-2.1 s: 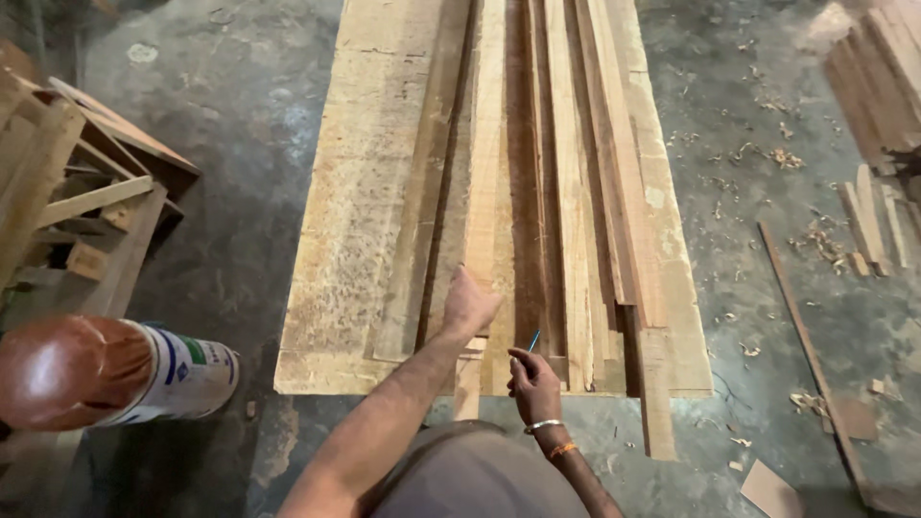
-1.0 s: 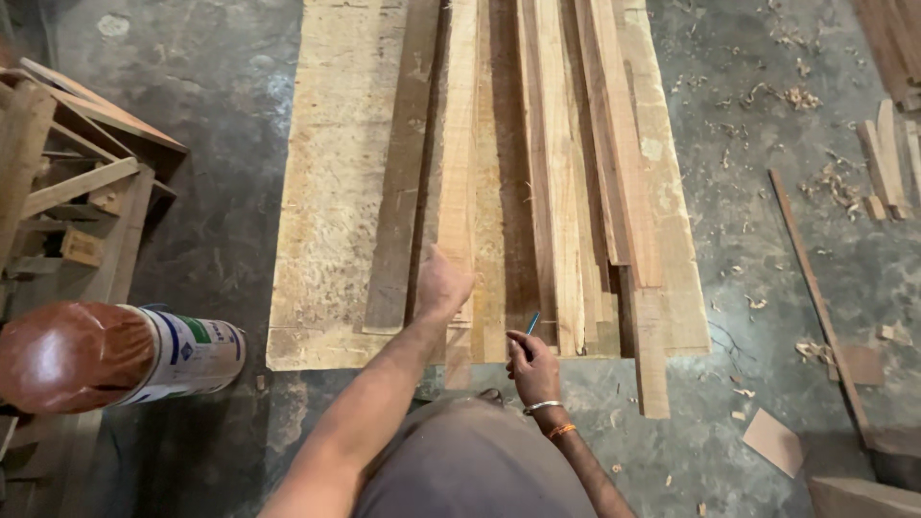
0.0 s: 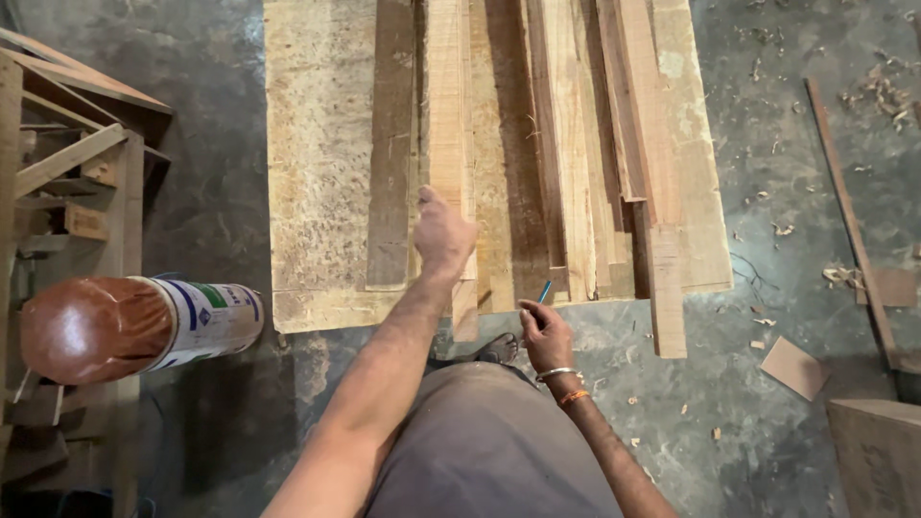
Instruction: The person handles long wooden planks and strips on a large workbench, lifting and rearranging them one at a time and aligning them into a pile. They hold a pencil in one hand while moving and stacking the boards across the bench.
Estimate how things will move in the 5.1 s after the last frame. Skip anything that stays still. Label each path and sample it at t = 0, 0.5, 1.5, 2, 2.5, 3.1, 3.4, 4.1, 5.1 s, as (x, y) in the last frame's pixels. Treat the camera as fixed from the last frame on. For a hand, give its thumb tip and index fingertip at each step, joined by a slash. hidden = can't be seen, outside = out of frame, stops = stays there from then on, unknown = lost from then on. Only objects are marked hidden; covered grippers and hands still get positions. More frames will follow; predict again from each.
blue pencil: (544, 292) (516, 250) (466, 246) (482, 279) (487, 288) (497, 298) (512, 291) (487, 289) (524, 244)
long pale plank with frayed edge: (446, 122) (456, 121) (410, 85) (428, 128) (428, 134) (438, 153) (436, 140) (442, 135) (457, 91)
long pale plank with rough bark edge: (570, 144) (570, 144) (570, 144) (570, 144) (570, 144) (570, 144) (570, 144) (570, 144) (564, 68)
left hand: (463, 218)/(423, 193) (452, 198)/(466, 219) (416, 200)/(439, 221) (437, 241)/(455, 252) (448, 258)/(464, 273) (456, 270)/(469, 282) (455, 274)/(448, 266) (451, 273)/(472, 294) (512, 252)/(516, 259)
right hand: (523, 313)/(522, 304) (478, 261)/(488, 253) (417, 257)/(433, 257) (443, 298)/(452, 290) (451, 310)/(462, 303) (461, 321)/(467, 312) (459, 319)/(491, 298) (464, 305)/(464, 309) (549, 259)/(583, 251)

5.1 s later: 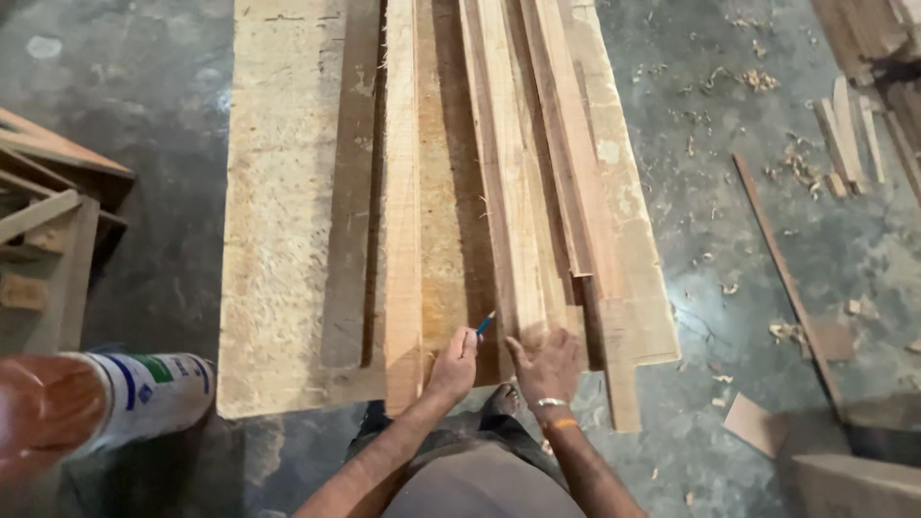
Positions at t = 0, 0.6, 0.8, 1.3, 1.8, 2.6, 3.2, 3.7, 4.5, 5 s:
blue pencil: (485, 325) (498, 294) (478, 293) (486, 310) (495, 313) (514, 134) (469, 281) (447, 303) (462, 314) (446, 324)
long pale plank with rough bark edge: (512, 173) (626, 142) (601, 99) (662, 184) (573, 179) (592, 249) stops
long pinkish grained plank: (495, 187) (495, 187) (495, 187) (495, 187) (521, 178) (579, 77) (538, 168) (488, 179) (495, 189) (477, 199)
long greyish saw-marked plank: hidden (570, 314) (570, 314) (570, 314) (570, 314) (570, 314) (551, 187) (596, 180) (581, 192) (530, 203)
left hand: (473, 333)/(478, 340) (507, 305)/(510, 309) (493, 303)/(495, 307) (505, 315)/(500, 321) (521, 319)/(501, 336) (532, 150)/(568, 186) (483, 287)/(489, 296) (455, 311)/(465, 321) (469, 319)/(473, 333) (454, 322)/(459, 342)
right hand: (509, 341)/(542, 333) (640, 296)/(641, 202) (645, 241)/(657, 146) (694, 309)/(681, 263) (549, 340)/(576, 317) (528, 344)/(556, 318) (532, 358)/(554, 324) (608, 340)/(607, 323) (622, 327)/(610, 329) (539, 353)/(539, 352)

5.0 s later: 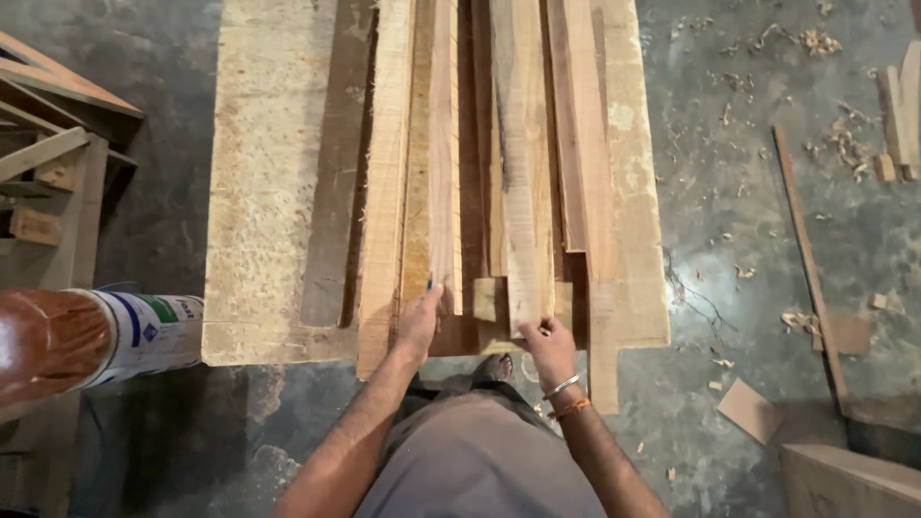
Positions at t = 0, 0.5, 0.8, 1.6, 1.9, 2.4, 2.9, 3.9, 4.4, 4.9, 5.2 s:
blue pencil: (430, 286) (438, 261) (445, 278) (487, 306) (484, 304) (411, 262) (399, 259) (419, 257) (429, 256) hidden hidden
long pinkish grained plank: (445, 158) (443, 148) (441, 129) (454, 149) (456, 149) (447, 144) (437, 127) (434, 75) (430, 87) (411, 148) (417, 153)
long greyish saw-marked plank: (521, 165) (525, 151) (525, 151) (528, 164) (525, 165) (523, 162) (545, 150) (534, 99) (537, 110) (546, 162) (543, 177)
left hand: (438, 285)/(443, 305) (457, 262)/(435, 255) (456, 270)/(458, 276) (500, 303)/(499, 312) (497, 298)/(500, 305) (425, 264)/(452, 282) (413, 259)/(440, 274) (434, 260)/(450, 266) (435, 258)/(451, 266) (406, 253)/(427, 259) (406, 258)/(426, 263)
right hand: (522, 323)/(523, 321) (458, 336)/(456, 321) (492, 295)/(484, 253) (514, 311)/(566, 287) (512, 312)/(548, 299) (523, 315)/(554, 307) (537, 309)/(567, 298) (528, 308)/(556, 307) (532, 298)/(560, 294) (540, 302)/(569, 295) (544, 319)/(562, 290)

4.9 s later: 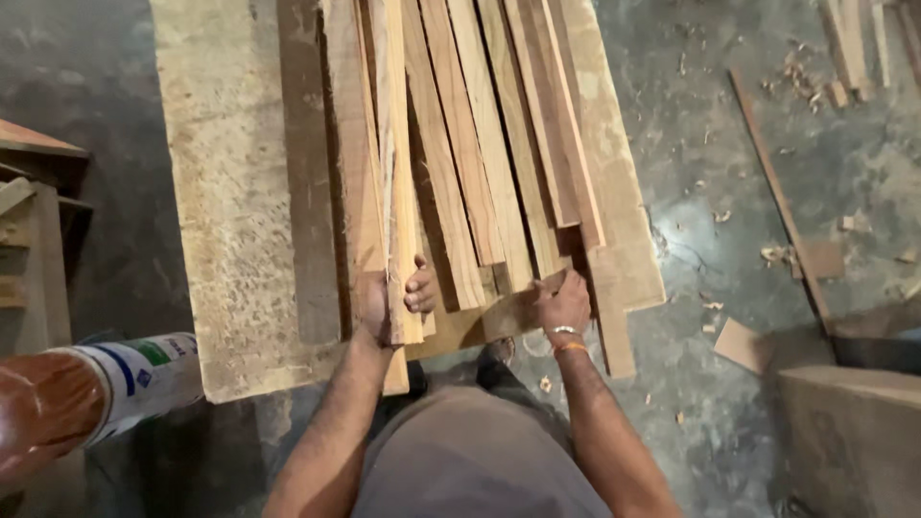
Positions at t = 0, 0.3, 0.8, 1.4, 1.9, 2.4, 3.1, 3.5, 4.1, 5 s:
blue pencil: hidden hidden hidden (412, 262) (451, 263) (456, 258) (443, 259) (429, 248) (435, 265) (447, 277)
long pale plank with rough bark edge: hidden hidden (487, 66) (501, 88) (503, 83) (501, 35) outside (467, 114) (481, 127) (464, 166)
long pinkish grained plank: (396, 165) (400, 168) (389, 77) (427, 105) (447, 110) (449, 114) (456, 204) (423, 128) (438, 137) (430, 143)
long greyish saw-marked plank: (520, 144) (518, 159) hidden hidden hidden hidden hidden (527, 125) stops
left hand: (397, 261)/(419, 263) (397, 265)/(418, 267) (405, 263)/(421, 263) (423, 256)/(438, 274) (460, 263)/(460, 267) (463, 258)/(459, 259) (452, 259)/(453, 255) (441, 242)/(454, 240) (447, 262)/(455, 276) (455, 277)/(458, 284)
right hand: (536, 285)/(562, 272) (542, 300)/(555, 269) (550, 284)/(538, 256) (516, 269)/(560, 264) (520, 268)/(544, 267) (545, 191)/(533, 200) (546, 13)/(445, 57) (488, 279)/(512, 224) (504, 293)/(528, 264) (505, 287)/(522, 278)

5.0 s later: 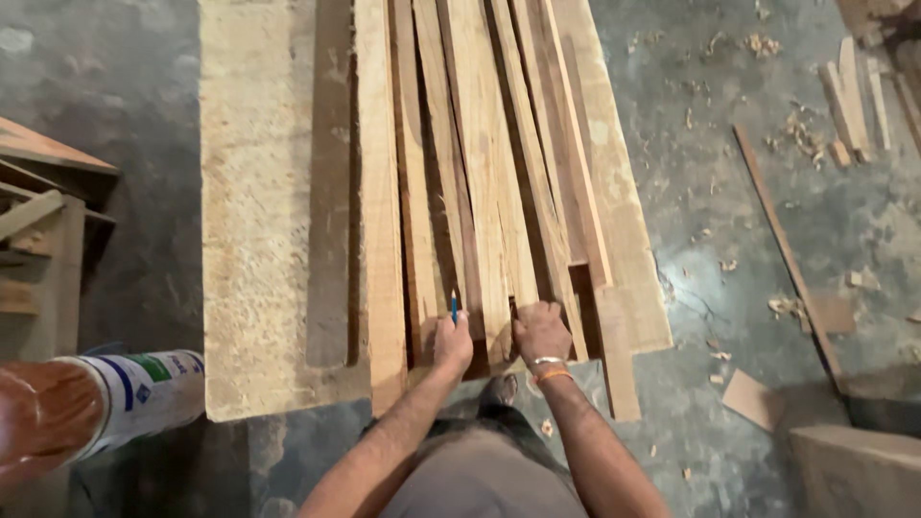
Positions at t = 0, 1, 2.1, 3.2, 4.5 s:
blue pencil: (455, 308) (475, 291) (357, 208) (373, 277) outside
long light wooden plank: (511, 216) outside (407, 115) (408, 241) outside
left hand: (463, 308)/(465, 316) (485, 292)/(492, 304) (370, 225)/(400, 182) (393, 280)/(412, 285) outside/(51, 290)
right hand: (512, 322)/(529, 313) (468, 82)/(583, 42) (399, 306)/(468, 264) (366, 498)/(388, 471) outside

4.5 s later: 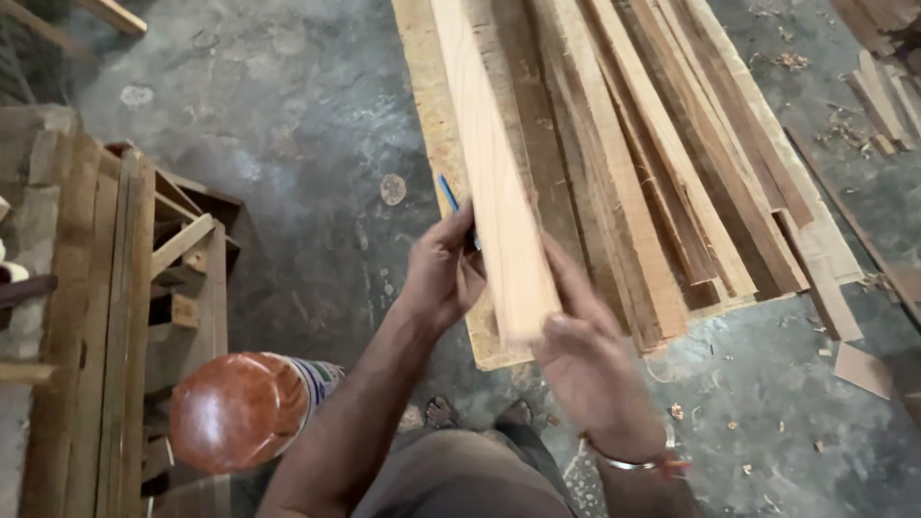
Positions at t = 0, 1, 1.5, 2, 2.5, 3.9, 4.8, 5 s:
blue pencil: (450, 196) (448, 158) (389, 187) (333, 203) hidden hidden (452, 153) (456, 156)
long light wooden plank: (492, 165) (492, 117) (418, 148) (339, 107) (320, 87) (428, 85) (440, 98) (441, 101)
left hand: (467, 208)/(505, 194) (452, 157)/(503, 151) (399, 186)/(409, 191) (330, 211)/(326, 197) (300, 199)/(278, 200) (373, 49)/(385, 39) (439, 42)/(445, 46) (444, 42)/(446, 48)
right hand: (538, 323)/(530, 252) (564, 220)/(551, 189) (432, 321)/(442, 302) (327, 221)/(315, 197) (340, 107)/(339, 106) (508, 107)/(504, 117) (440, 152)/(462, 141) (448, 154)/(465, 143)

